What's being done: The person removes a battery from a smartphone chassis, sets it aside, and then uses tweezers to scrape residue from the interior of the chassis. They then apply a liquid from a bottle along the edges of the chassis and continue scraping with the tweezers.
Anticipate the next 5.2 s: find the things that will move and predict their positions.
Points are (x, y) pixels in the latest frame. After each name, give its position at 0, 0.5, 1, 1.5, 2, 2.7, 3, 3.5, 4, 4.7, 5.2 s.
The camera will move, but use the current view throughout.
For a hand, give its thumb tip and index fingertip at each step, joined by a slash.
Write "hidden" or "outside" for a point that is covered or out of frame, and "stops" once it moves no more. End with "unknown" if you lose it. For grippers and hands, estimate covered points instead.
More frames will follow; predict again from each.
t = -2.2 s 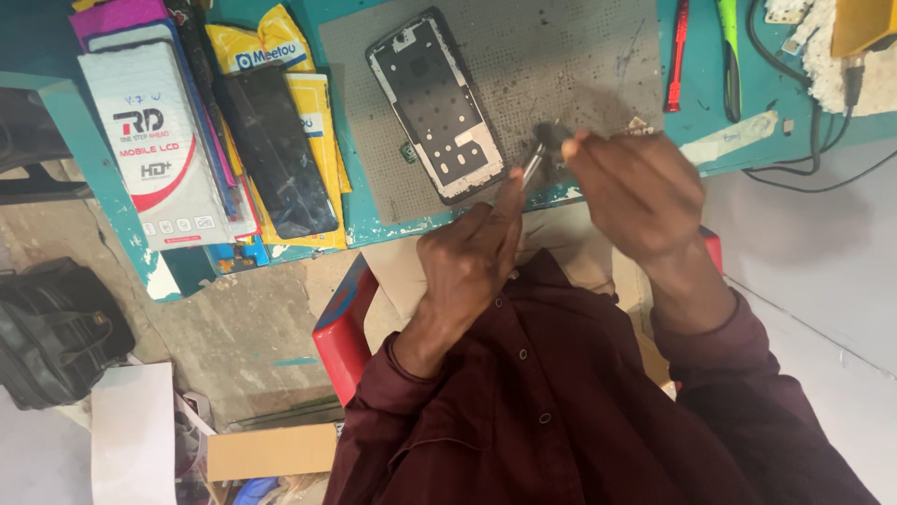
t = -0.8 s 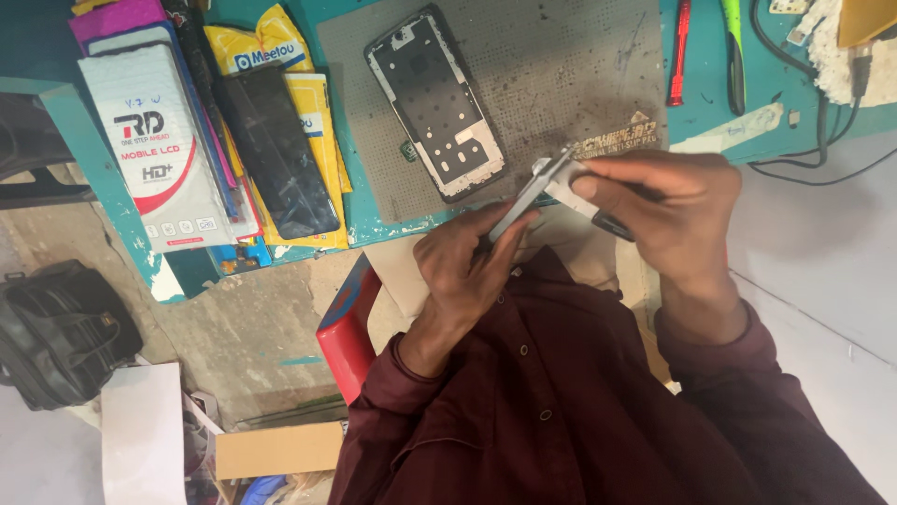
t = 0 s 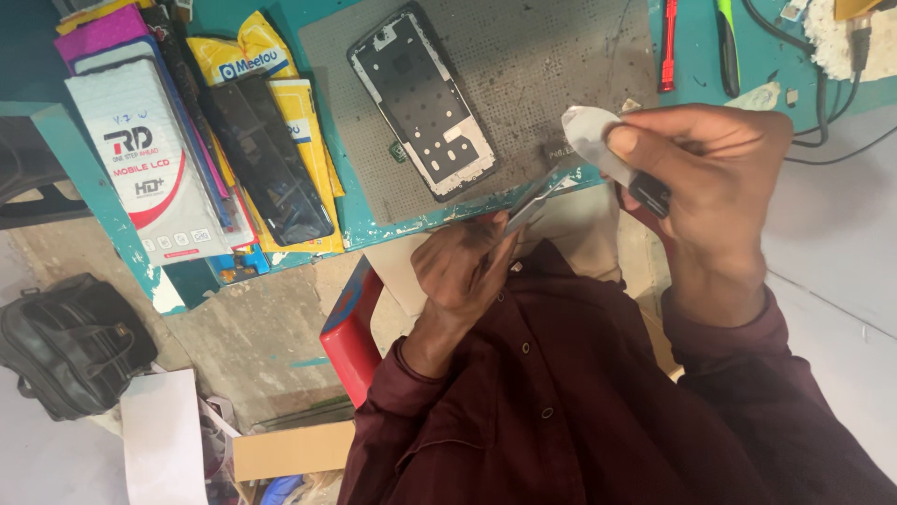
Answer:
metal tweezers: (530, 208) (523, 226) (528, 242) (527, 237) (523, 221) (522, 235) (532, 241) (531, 236) (530, 233) (533, 226) (534, 224)
metal pry blade with black and blue handle: (617, 159) (589, 216) (590, 235) (594, 226) (623, 186) (584, 208) (584, 196) (612, 216) (631, 186) (631, 199) (588, 192)
left hand: (517, 218)/(492, 235) (517, 230)/(495, 236) (514, 241)/(487, 255) (515, 239)/(492, 251) (508, 230)/(487, 242) (514, 238)/(488, 252) (515, 240)/(490, 257) (515, 239)/(492, 247) (518, 239)/(496, 244) (514, 234)/(495, 244) (515, 233)/(501, 235)
right hand: (620, 136)/(620, 136) (588, 194)/(587, 178) (583, 206)/(584, 194) (595, 193)/(595, 188) (620, 171)/(635, 156) (586, 193)/(608, 207) (591, 188)/(607, 201) (601, 211)/(629, 214) (619, 179)/(640, 179) (605, 185)/(627, 172) (581, 187)/(595, 177)

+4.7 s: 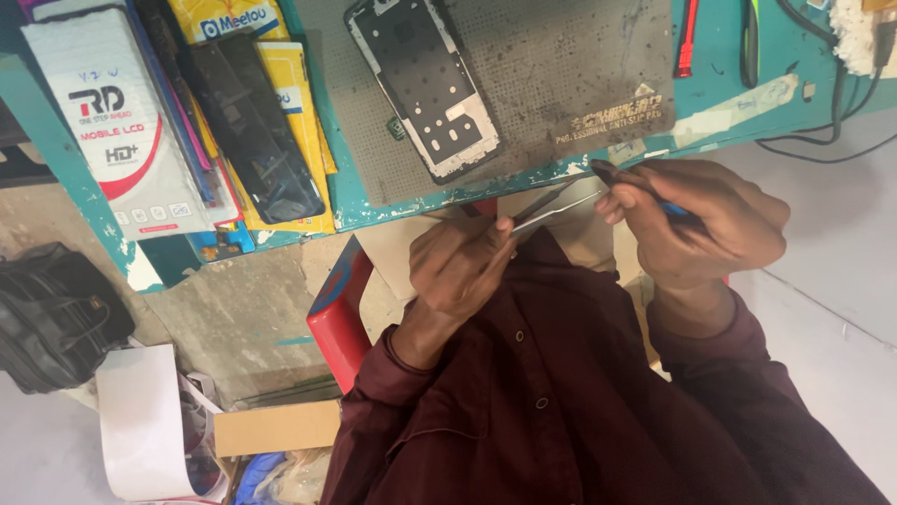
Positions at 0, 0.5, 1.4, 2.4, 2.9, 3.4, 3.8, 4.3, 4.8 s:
metal tweezers: (540, 216) (541, 214) (531, 195) (511, 156) (449, 68) (582, 108) (544, 154) (503, 149) (517, 157)
metal pry blade with black and blue handle: (648, 192) (602, 183) (650, 166) (627, 122) (641, 88) (722, 21) (721, 9) stops
left hand: (518, 224)/(499, 233) (519, 222)/(506, 224) (522, 219)/(500, 210) (496, 200)/(496, 196) (453, 117)/(478, 116) (557, 166)/(574, 146) (563, 239)/(532, 153) (464, 219)/(359, 63) (475, 220)/(318, 88)
right hand: (620, 176)/(645, 163) (593, 177)/(610, 167) (640, 148)/(649, 138) (597, 92)/(613, 76) (632, 68)/(632, 34) (679, 19)/outside (524, 179)/(522, 138) (465, 184)/(477, 127) (465, 192)/(501, 108)

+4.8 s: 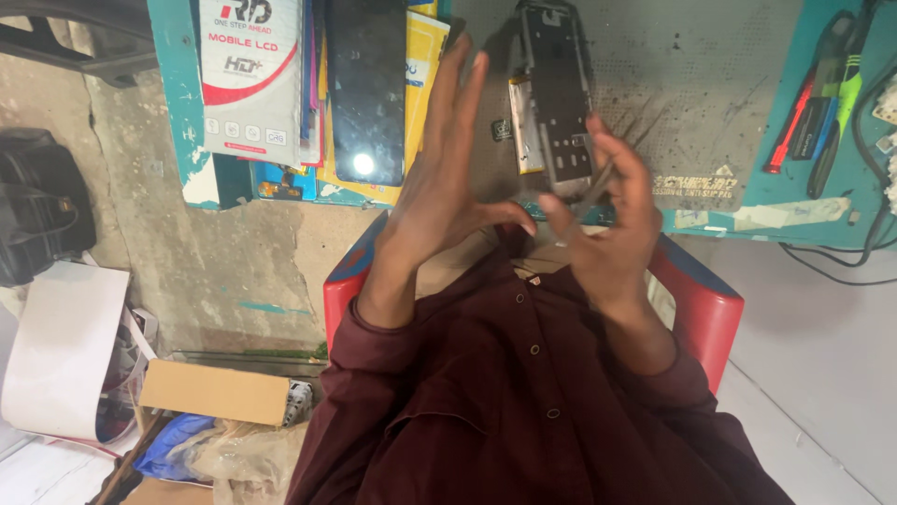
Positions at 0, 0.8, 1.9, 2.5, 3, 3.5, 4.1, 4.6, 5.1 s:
metal tweezers: (600, 182) (671, 214) (585, 211) (642, 211) (606, 216) (595, 217) (602, 215) (608, 178) (619, 190)
black smartphone chassis: (558, 98) (643, 110) (535, 116) (534, 102) (524, 113) (510, 111) (524, 112) (528, 101) (513, 121)
white phone battery with yellow edges: (526, 126) (545, 122) (409, 86) stops
left hand: (539, 227)/(476, 55) (548, 180)/(555, 57) (548, 228)/(531, 24) (528, 200)/(539, 64) (524, 225)/(523, 77) (493, 130)/(501, 79) (527, 193)/(516, 73) (530, 210)/(518, 52) (513, 231)/(496, 99)
right hand: (542, 199)/(598, 135) (647, 223)/(667, 177) (532, 225)/(573, 156) (615, 194)/(620, 145) (571, 211)/(589, 180) (564, 218)/(577, 190) (570, 209)/(582, 184) (573, 154)/(578, 126) (585, 172)/(595, 148)

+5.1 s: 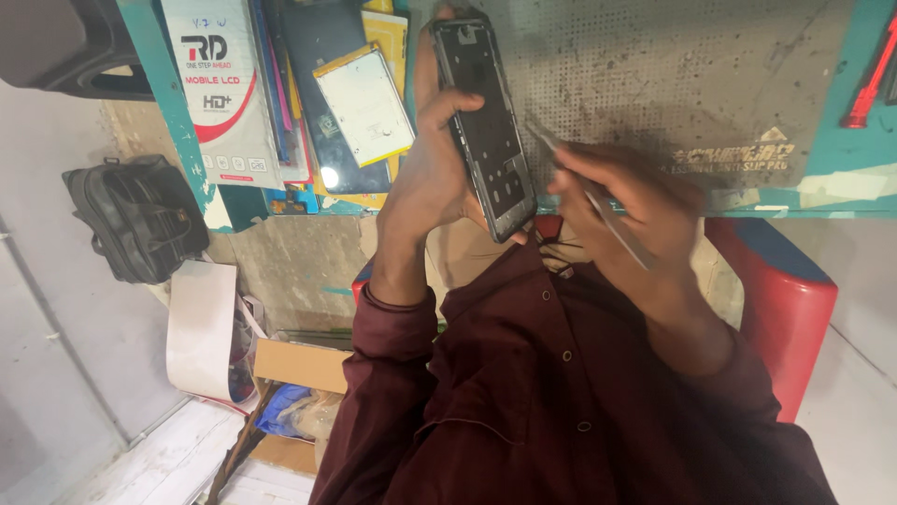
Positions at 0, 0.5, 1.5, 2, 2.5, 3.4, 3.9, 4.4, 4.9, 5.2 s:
metal tweezers: (589, 194) (622, 126) (555, 117) stops
black smartphone chassis: (484, 125) (452, 182) (457, 314) (458, 314) (421, 336) (485, 303) (471, 317) (447, 355) (506, 318) (453, 343)
left hand: (518, 230)/(467, 102) (489, 251)/(424, 165) (423, 353)/(386, 206) (417, 344)/(385, 184) (370, 355)/(348, 231) (413, 281)/(458, 170) (417, 323)/(441, 184) (457, 401)/(414, 378) (505, 314)/(506, 265) (453, 431)/(398, 366)
right hand: (564, 170)/(568, 144) (618, 114)/(602, 89) (556, 344)/(562, 304) (556, 356)/(567, 308) (501, 390)/(501, 348) (565, 338)/(569, 320) (551, 342)/(537, 318) (547, 331)/(538, 318) (546, 323)/(546, 326) (547, 337)/(533, 319)

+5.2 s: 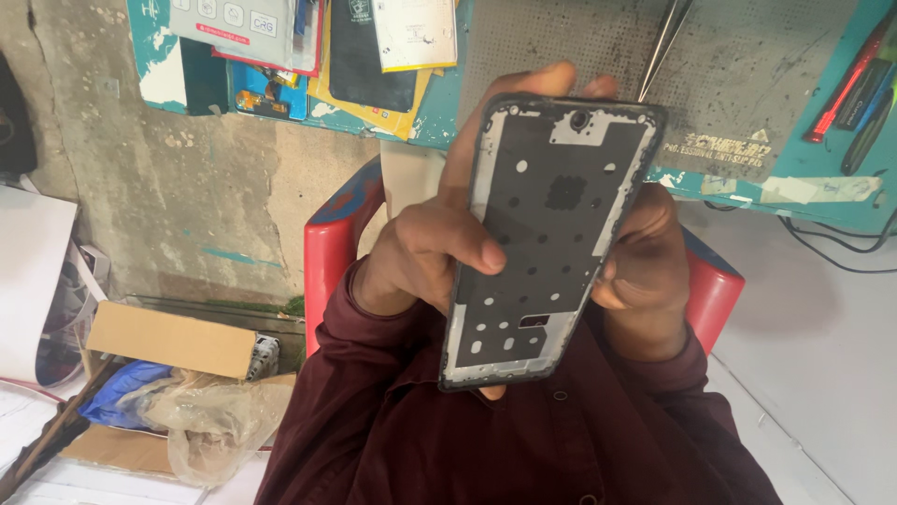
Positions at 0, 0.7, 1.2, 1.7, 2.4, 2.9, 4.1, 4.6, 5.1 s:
black smartphone chassis: (547, 245) (516, 208) (531, 199) (543, 194) (521, 202) (522, 242) (511, 223) (466, 210) (513, 214)
green and black toothbrush: (873, 126) (873, 126) (873, 126) (873, 126) (873, 126) (873, 126) (873, 126) outside (828, 170)
left hand: (506, 356)/(497, 260) (486, 185)/(473, 141) (482, 144)/(526, 98) (476, 145)/(535, 84) (481, 133)/(567, 40) (485, 277)/(475, 110) (477, 287)/(545, 199) (425, 255)/(404, 54) (528, 349)/(474, 244)
right hand: (595, 268)/(576, 252) (596, 241)/(597, 211) (545, 247)/(605, 223) (570, 222)/(588, 224) (579, 231)/(583, 234) (577, 240)/(594, 239) (588, 219)/(627, 188) outside (748, 165)/(759, 146)

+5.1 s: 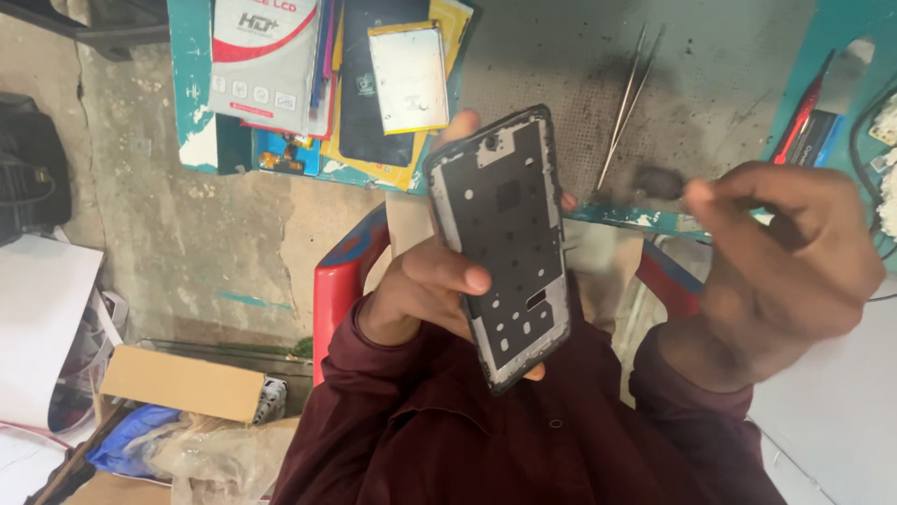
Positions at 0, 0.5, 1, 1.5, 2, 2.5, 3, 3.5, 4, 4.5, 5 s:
black smartphone chassis: (505, 250) (497, 253) (477, 247) (458, 229) (446, 215) (437, 209) (441, 201) (499, 234) (529, 261) (539, 283) (542, 291)
green and black toothbrush: (750, 210) (664, 297) (665, 309) (670, 327) (671, 324) (670, 317) (689, 266) (750, 96) stops
left hand: (524, 369)/(471, 274) (517, 375)/(468, 285) (514, 356)/(453, 278) (516, 344)/(437, 260) (518, 326)/(433, 250) (492, 314)/(385, 183) (508, 314)/(364, 130) (559, 359)/(428, 212) (536, 344)/(489, 230) (493, 317)/(548, 202) (543, 378)/(503, 311)
right hand: (702, 205)/(706, 191) (635, 286)/(607, 274) (642, 297)/(603, 290) (641, 322)/(608, 309) (634, 311)/(604, 308) (634, 300)/(610, 298) (687, 273)/(660, 244) (713, 151)/(751, 111) (583, 273)/(611, 222) (597, 287)/(618, 260) (602, 299)/(625, 268)

